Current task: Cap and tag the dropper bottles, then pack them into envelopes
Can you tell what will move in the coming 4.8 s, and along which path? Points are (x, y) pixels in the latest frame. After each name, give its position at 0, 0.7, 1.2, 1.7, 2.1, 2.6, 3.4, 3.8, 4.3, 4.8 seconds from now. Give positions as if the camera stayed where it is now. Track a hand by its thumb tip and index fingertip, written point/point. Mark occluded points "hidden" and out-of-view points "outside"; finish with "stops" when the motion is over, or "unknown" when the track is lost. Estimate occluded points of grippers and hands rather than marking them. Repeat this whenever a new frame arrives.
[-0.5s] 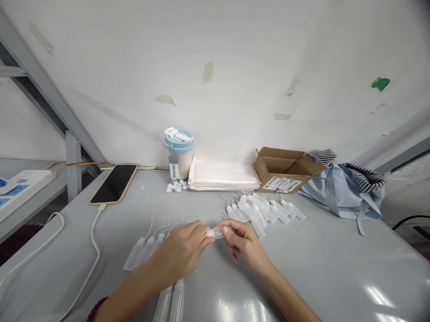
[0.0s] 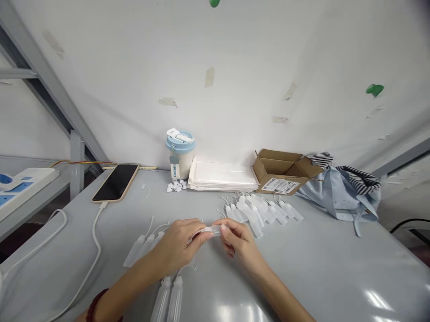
translucent dropper bottle: (215, 231) (215, 230) (244, 214) (242, 215) hidden hidden hidden hidden hidden hidden
translucent dropper bottle: (175, 300) (175, 300) (175, 300) (175, 300) (175, 300) (187, 290) (217, 235) (222, 247) (224, 243) (227, 241)
small white cap: hidden hidden hidden hidden (184, 203) (190, 217) (201, 222) (212, 241) (214, 241) (216, 238)
left hand: (209, 230)/(198, 247) (208, 224)/(198, 242) (184, 197)/(185, 200) (181, 193)/(181, 186) (183, 204)/(182, 205) (190, 221)/(188, 220) (206, 225)/(206, 227) (214, 242)/(213, 248) (215, 242)/(219, 242) (216, 240)/(221, 239)
right hand: (220, 224)/(214, 234) (218, 223)/(216, 240) (235, 210)/(237, 216) (237, 219)/(241, 227) (206, 253)/(213, 262) (185, 294)/(190, 297) (215, 225)/(212, 234) (221, 237)/(219, 257) (224, 228)/(224, 256) (225, 225)/(225, 250)

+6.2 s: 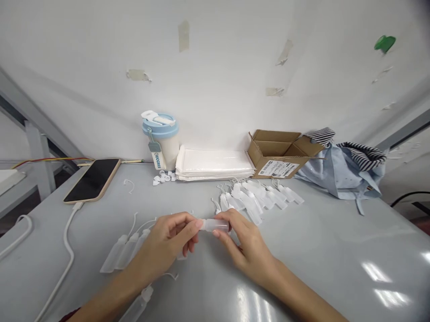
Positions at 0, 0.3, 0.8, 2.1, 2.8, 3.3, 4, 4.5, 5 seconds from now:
translucent dropper bottle: (214, 225) (215, 230) (217, 225) (208, 227) (254, 193) (252, 199) hidden hidden hidden
translucent dropper bottle: (137, 306) (137, 306) (137, 306) (137, 306) (137, 306) (137, 306) outside (152, 309) (203, 254)
small white cap: hidden hidden hidden hidden hidden (154, 190) (157, 189) (159, 181) (199, 224)
left hand: (205, 222)/(198, 244) (205, 231)/(205, 237) (208, 216)/(201, 239) (202, 224)/(201, 238) (158, 184)/(156, 180) (162, 188)/(161, 182) (162, 191)/(160, 187) (164, 192)/(161, 182) (198, 218)/(203, 214)
right hand: (216, 232)/(212, 224) (220, 225)/(215, 238) (225, 233)/(218, 222) (216, 217)/(212, 237) (255, 195)/(252, 191) (249, 196)/(247, 195) (123, 297)/(138, 316) (150, 303)/outside (195, 255)/(210, 271)

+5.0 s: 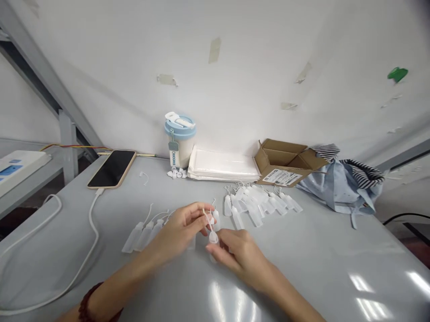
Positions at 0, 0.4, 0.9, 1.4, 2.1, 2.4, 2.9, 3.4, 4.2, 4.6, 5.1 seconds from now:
translucent dropper bottle: (213, 245) (218, 239) (218, 235) (221, 236) (220, 236) (220, 235) (220, 234) (221, 234) (219, 235) (224, 233) (222, 232)
small white cap: (212, 219) (218, 221) (215, 222) (216, 224) (215, 226) (214, 225) (215, 225) (215, 225) (212, 226) (218, 230) (216, 230)
left hand: (213, 214)/(215, 212) (220, 218)/(221, 224) (218, 222)/(219, 226) (218, 224)/(218, 231) (217, 224)/(217, 232) (216, 222)/(216, 229) (216, 223)/(214, 233) (215, 223)/(213, 234) (216, 222)/(212, 233) (213, 231)/(218, 231) (219, 227)/(210, 249)
right hand: (209, 244)/(220, 260) (219, 229)/(215, 251) (220, 231)/(215, 245) (224, 228)/(214, 247) (221, 228)/(208, 238) (221, 227)/(209, 239) (221, 227)/(210, 237) (221, 226)/(212, 242) (220, 227)/(209, 241) (228, 222)/(227, 244) (228, 230)/(220, 241)

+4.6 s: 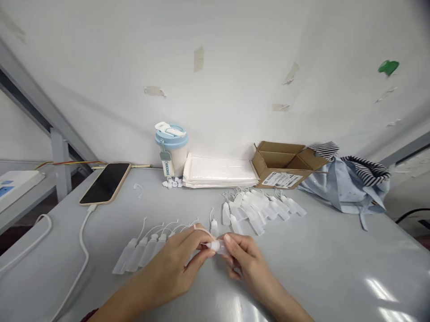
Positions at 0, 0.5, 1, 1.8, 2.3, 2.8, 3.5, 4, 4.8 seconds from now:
translucent dropper bottle: (220, 247) (218, 246) (225, 247) (226, 243) (227, 231) (226, 231) (224, 234) hidden hidden
translucent dropper bottle: hidden hidden hidden hidden (188, 251) (188, 251) (191, 246) (209, 231) (209, 234)
small white cap: (212, 245) (211, 244) (217, 247) (217, 244) (219, 222) (223, 223) hidden hidden hidden
small white cap: hidden hidden hidden hidden hidden hidden (173, 195) (189, 214) (201, 232)
left hand: (207, 246)/(213, 246) (214, 242)/(205, 267) (219, 259)/(215, 261) (219, 241)/(203, 268) (196, 216)/(191, 223) (171, 189)/(169, 184) (175, 199)/(173, 197) (192, 212)/(193, 214) (200, 232)/(207, 233)
right hand: (222, 235)/(223, 259) (223, 244)/(216, 257) (226, 231)/(237, 257) (223, 238)/(220, 245) (223, 230)/(229, 238) (224, 229)/(228, 234) (191, 250)/(197, 256) (205, 227)/(209, 242) (212, 223)/(220, 244)

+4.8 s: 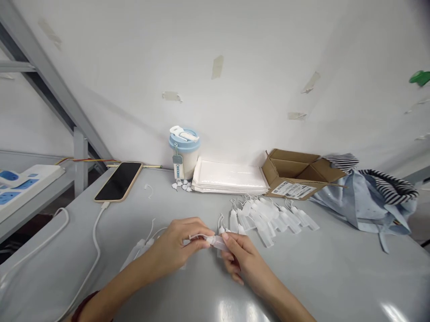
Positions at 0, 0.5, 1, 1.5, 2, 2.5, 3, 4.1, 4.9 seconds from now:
translucent dropper bottle: (218, 242) (218, 242) (221, 244) (222, 242) (224, 232) (226, 241) (227, 246) (222, 250) (221, 237)
small white cap: (210, 240) (211, 240) (212, 241) (213, 242) (216, 232) (216, 240) (217, 243) (215, 249) hidden
left hand: (209, 240)/(215, 241) (209, 240)/(217, 240) (213, 241)/(210, 248) (214, 244)/(210, 252) (217, 243)/(214, 248) (218, 243)/(218, 244) (221, 246)/(216, 255) (215, 252)/(214, 255) (174, 189)/(177, 184)
right hand: (222, 232)/(228, 254) (222, 231)/(228, 253) (224, 231)/(232, 254) (222, 235)/(222, 246) (226, 232)/(229, 249) (223, 241)/(239, 259) (224, 243)/(239, 262) (223, 237)/(242, 257) (213, 252)/(211, 242)

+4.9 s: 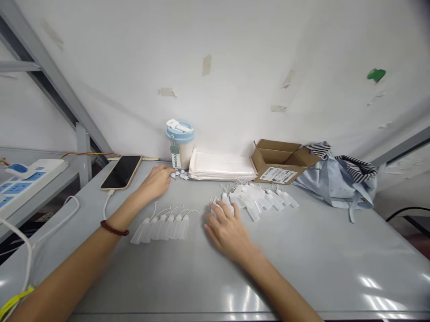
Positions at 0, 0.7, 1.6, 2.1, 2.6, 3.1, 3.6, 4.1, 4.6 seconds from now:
translucent dropper bottle: (183, 227) (184, 227) (211, 216) stops
small white cap: hidden (175, 186) (202, 203) (203, 204) (204, 207) stops
left hand: (173, 178)/(175, 174) (177, 187)/(179, 185) (203, 197)/(203, 204) (203, 199)/(204, 206) (207, 204)/(207, 208) (207, 203)/(206, 210) (205, 205)/(208, 206) (203, 204)/(208, 199) (203, 205)/(208, 202)
right hand: (208, 224)/(206, 218) (185, 227)/(191, 228) (213, 213)/(206, 218) stops

